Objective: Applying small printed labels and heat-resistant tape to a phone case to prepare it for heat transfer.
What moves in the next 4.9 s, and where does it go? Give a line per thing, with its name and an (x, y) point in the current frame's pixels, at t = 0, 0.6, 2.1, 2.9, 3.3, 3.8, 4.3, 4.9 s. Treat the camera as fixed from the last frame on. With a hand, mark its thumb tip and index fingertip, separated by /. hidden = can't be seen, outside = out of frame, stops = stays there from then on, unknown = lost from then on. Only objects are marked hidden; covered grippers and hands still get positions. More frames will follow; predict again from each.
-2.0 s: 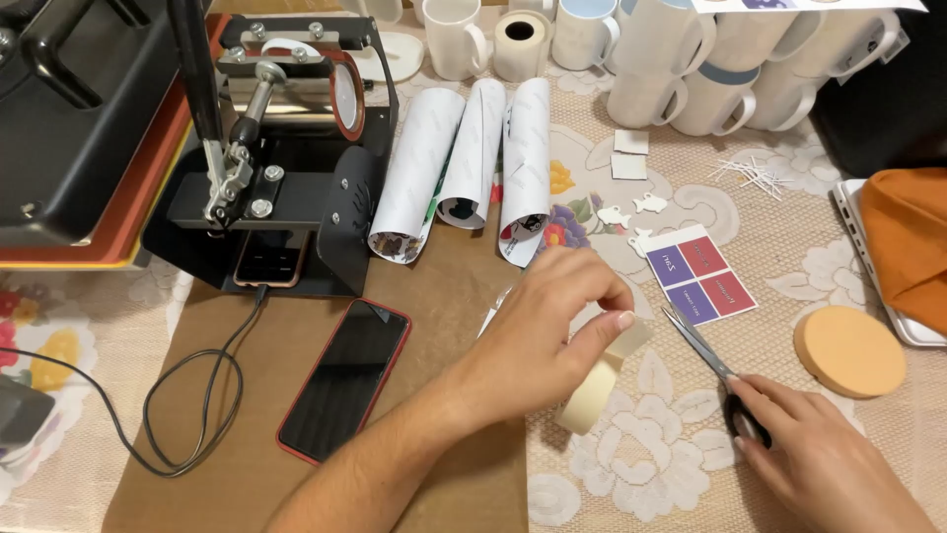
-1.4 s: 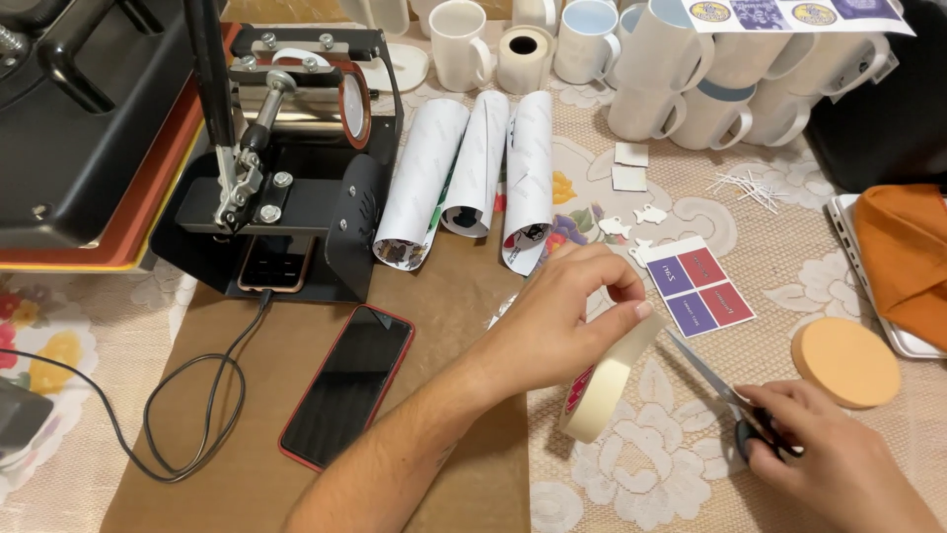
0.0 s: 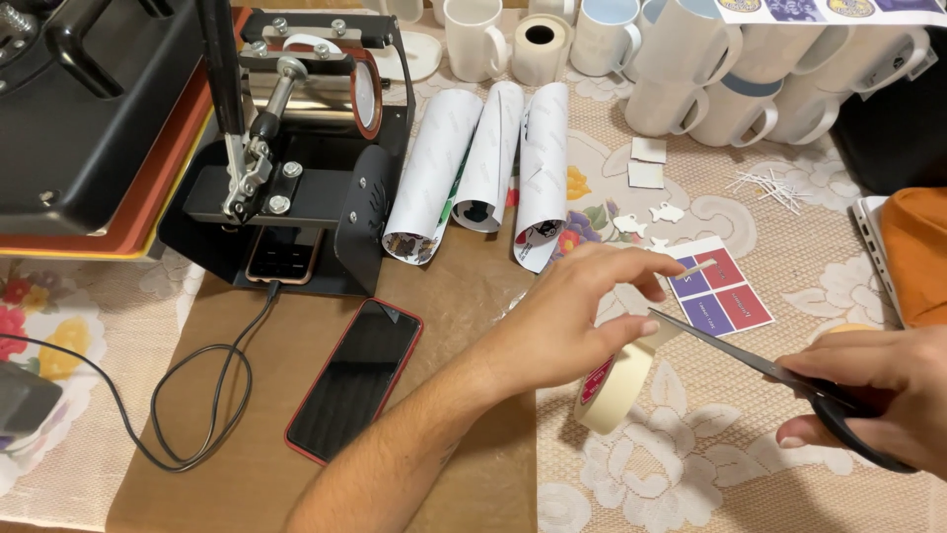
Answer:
black-handled scissors: (806, 385) (795, 349) (810, 374) (801, 349) (792, 347) (790, 346) (787, 346) (781, 338)
small piece of masking tape: (698, 268) (682, 248) (683, 214) (677, 208) (675, 208) (677, 207) (669, 204) (687, 189)
small piece of masking tape: hidden hidden hidden hidden hidden hidden (675, 291) (691, 265)
left hand: (651, 327)/(683, 271) (648, 318)/(668, 250) (658, 301)/(670, 223) (654, 292)/(663, 219) (655, 293)/(664, 222) (655, 292)/(663, 218) (650, 295)/(656, 212) (636, 309)/(669, 202)
right hand: (780, 444)/(774, 374) (835, 361)/(815, 341) (789, 447)/(783, 388) (791, 420)/(777, 366) (788, 414)/(770, 362) (781, 418)/(769, 362) (776, 407)/(774, 360) (780, 373)/(783, 330)

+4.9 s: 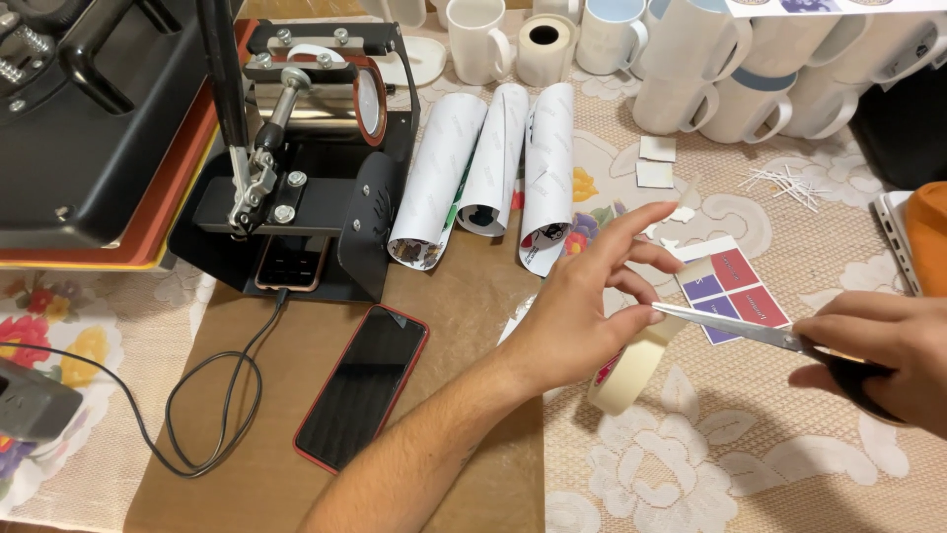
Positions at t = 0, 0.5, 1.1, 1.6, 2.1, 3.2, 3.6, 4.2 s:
roll of cream masking tape: (626, 373) (631, 362) (622, 373) (630, 373) (632, 370) (627, 347) stops
black-handled scissors: (796, 342) (699, 360) (678, 363) (805, 383) (803, 369) (763, 344) (757, 347) (751, 345)
small piece of masking tape: (690, 191) (674, 165) (623, 122) (645, 123) (641, 122) (179, 231) (174, 215) (199, 121)
small piece of masking tape: (695, 269) (689, 255) (673, 224) (690, 222) (685, 228) (287, 232) (277, 216) (342, 273)
small piece of masking tape: hidden hidden hidden hidden (664, 313) (353, 301) (338, 272) (327, 245)
left hand: (640, 315)/(671, 205) (661, 315)/(661, 191) (660, 312)/(612, 154) (655, 310)/(631, 156) (654, 311)/(629, 156) (355, 299)/(202, 250) (335, 269)/(199, 229) (328, 240)/(214, 137)
right hand: (796, 378)/(798, 333) (626, 415)/(674, 405) (620, 393)/(664, 401) (778, 450)/(798, 404) (791, 440)/(788, 376) (776, 413)/(771, 353) (770, 416)/(770, 361) (765, 412)/(764, 356)

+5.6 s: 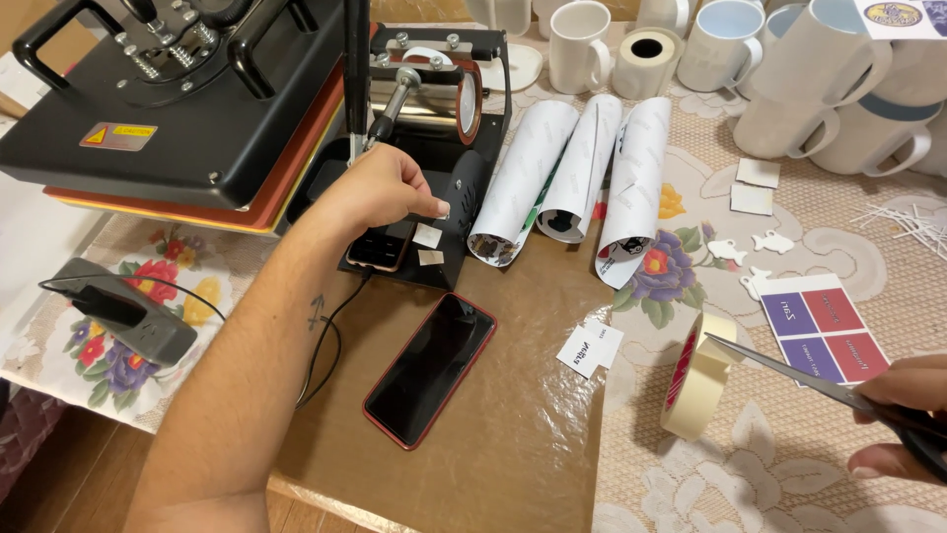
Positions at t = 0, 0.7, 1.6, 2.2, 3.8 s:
roll of cream masking tape: (698, 373) (698, 373) (698, 386) (703, 392) (717, 376)
black-handled scissors: (840, 392) (859, 401) (933, 397) (884, 412) (874, 400)
small piece of masking tape: hidden hidden hidden (754, 347) (438, 275)
left hand: (446, 213)/(416, 210) (629, 305)/(626, 260) (737, 337)/(735, 339) (747, 338)/(745, 336) (443, 273)/(423, 275)
right hand: (856, 476)/(861, 411) (850, 463)/(869, 416) (912, 454)/outside (868, 478)/(892, 435) (879, 474)/(895, 425)

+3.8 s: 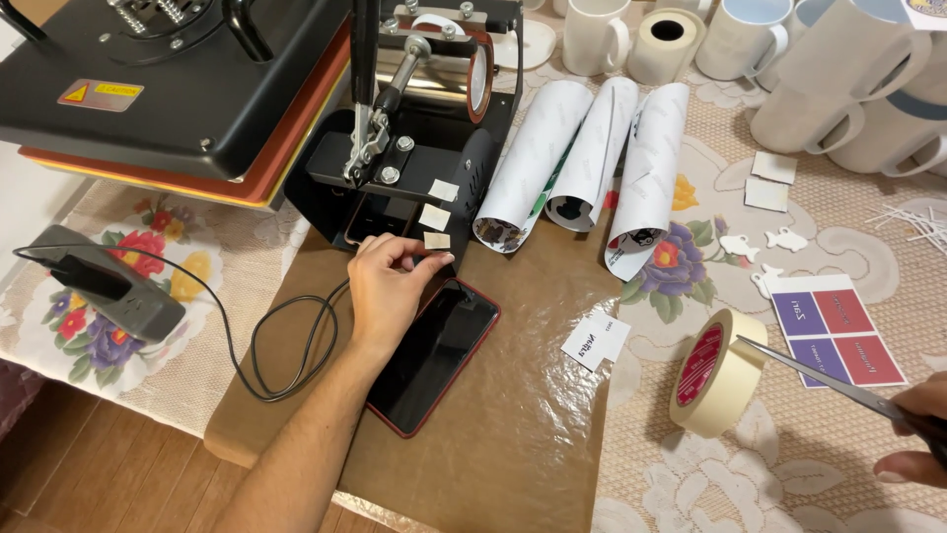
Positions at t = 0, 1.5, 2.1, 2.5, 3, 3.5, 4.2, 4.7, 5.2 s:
roll of cream masking tape: (718, 372) (867, 205) (921, 229) (903, 232) stops
black-handled scissors: (876, 403) (804, 381) (804, 392) (809, 400) stops
left hand: (450, 256)/(429, 258) (869, 257)/outside (914, 269)/outside (639, 304)/(647, 233) (452, 404)/(374, 330) (441, 408)/(380, 345) (439, 408)/(386, 349) (439, 406)/(386, 348) (455, 405)/(419, 351)
right hand: (875, 475)/(894, 427) (809, 425)/(826, 381) (798, 440)/(814, 390) (833, 457)/(824, 404) (598, 367)/(601, 346) (503, 364)/(491, 333) (572, 357)/(588, 321) (776, 238)/(775, 228) (761, 257)/(775, 255)

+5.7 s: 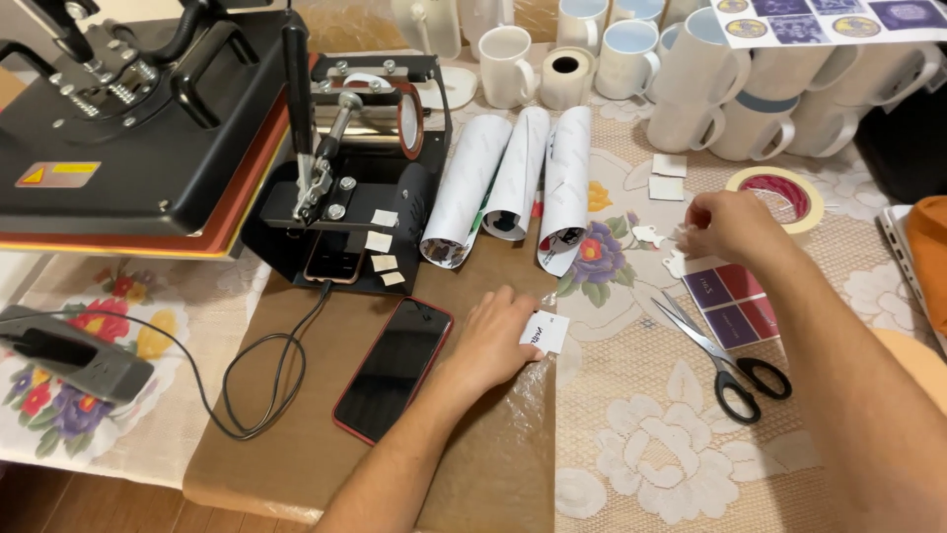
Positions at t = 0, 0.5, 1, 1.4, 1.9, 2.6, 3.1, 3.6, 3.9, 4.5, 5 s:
phone in red case with cat sticker: (394, 370) (394, 370) (394, 370) (394, 370) (394, 370) (394, 370) (394, 370) (411, 363) (410, 366) (523, 391) (585, 390)
small white printed paper label: (534, 332) (537, 300) (563, 308) (562, 308) (582, 346) (581, 345) (588, 349) (587, 347) (488, 338) (535, 336) (599, 341)
small white shaped tag blank: (684, 235) (610, 326) (619, 347) (626, 331) (595, 335) hidden hidden hidden hidden hidden (599, 338)
left hand: (542, 356)/(533, 313) (528, 308)/(535, 296) (544, 317)/(548, 310) (538, 314)/(544, 308) (571, 338)/(563, 306) (576, 340)/(570, 320) (575, 341)/(569, 317) (439, 384)/(377, 341) (421, 398)/(371, 357) (486, 378)/(554, 388) (555, 389)/(574, 401)
right hand: (682, 233)/(691, 232) (613, 333)/(603, 307) (624, 349)/(603, 315) (621, 345)/(625, 326) (613, 346)/(604, 332) (607, 355)/(597, 342) (603, 359)/(591, 354) (603, 354)/(591, 353) (504, 339)/(496, 348) (549, 339)/(555, 358) (614, 344)/(609, 359)

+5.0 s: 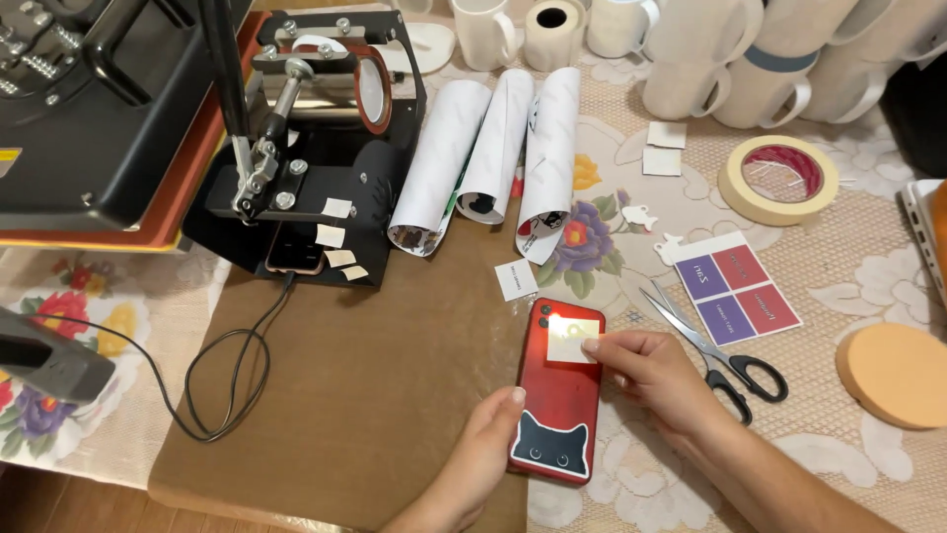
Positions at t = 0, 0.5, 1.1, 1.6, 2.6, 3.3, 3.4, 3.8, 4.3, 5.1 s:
small white printed paper label: (573, 339) (566, 338) (562, 342) (562, 346) (565, 351) (559, 351) (556, 349) (550, 338) stops
small white shaped tag blank: (573, 336) (565, 338) (562, 343) (562, 346) (565, 351) (559, 351) (556, 349) (550, 338) stops
left hand: (524, 392)/(545, 403) (536, 367)/(499, 408) (546, 342)/(548, 349) (543, 345)/(544, 347) (523, 324)/(521, 350) (546, 352)/(539, 363) (543, 347)/(538, 357) (540, 339)/(534, 346) (533, 327)/(535, 332) (528, 328)/(530, 334)
right hand: (588, 343)/(584, 358) (581, 343)/(574, 349) (580, 348)/(567, 357) (587, 345)/(590, 380) (586, 352)/(581, 352) (578, 354)/(571, 355) (578, 349)/(567, 352) (569, 338)/(558, 345) (570, 337)/(563, 344) (563, 342)/(557, 349)

